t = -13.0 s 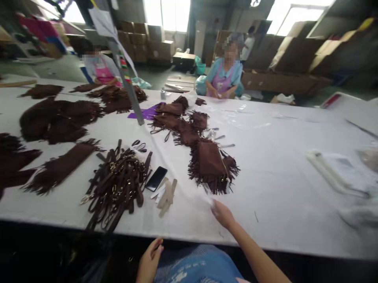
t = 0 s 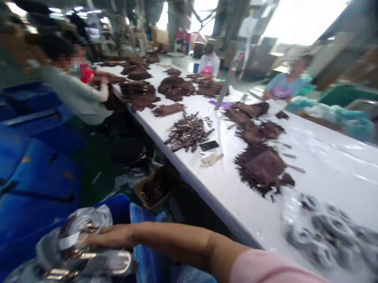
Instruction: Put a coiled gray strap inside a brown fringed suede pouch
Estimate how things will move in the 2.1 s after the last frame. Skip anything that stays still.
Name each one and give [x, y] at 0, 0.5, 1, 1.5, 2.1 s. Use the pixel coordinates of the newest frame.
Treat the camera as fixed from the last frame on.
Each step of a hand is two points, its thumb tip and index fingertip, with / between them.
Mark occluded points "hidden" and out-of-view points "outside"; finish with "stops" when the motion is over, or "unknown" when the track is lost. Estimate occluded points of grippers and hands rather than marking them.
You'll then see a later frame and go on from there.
bunch of coiled gray straps: [80, 250] [296, 221] outside [363, 262] [369, 264]
right hand: [70, 246]/[73, 261] [310, 202]/[281, 196] outside [377, 278]/[372, 265] [337, 262]/[330, 256]

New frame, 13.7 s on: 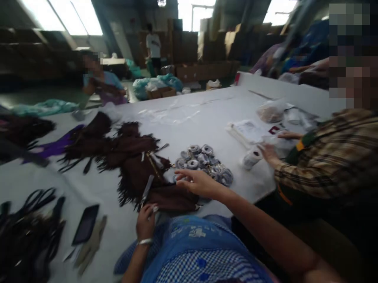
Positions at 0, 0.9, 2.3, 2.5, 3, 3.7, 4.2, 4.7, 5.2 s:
brown fringed suede pouch: [171, 200] [173, 198] [180, 202] [176, 201] [179, 199] [172, 182] [169, 193] [168, 192] [166, 195]
left hand: [157, 207]/[158, 203] [154, 205]/[149, 202] [162, 226]/[164, 224] [154, 220]/[157, 217] [166, 219]/[167, 211] [166, 196]/[166, 193] [174, 210]/[174, 217] [169, 210]/[172, 207] [176, 210]/[178, 204]
right hand: [175, 188]/[171, 175] [164, 210]/[163, 208] [176, 225]/[174, 222] [190, 211]/[188, 211] [174, 215]/[174, 210] [182, 191]/[180, 182] [173, 196]/[171, 197] [176, 193]/[173, 190] [175, 201]/[173, 193]

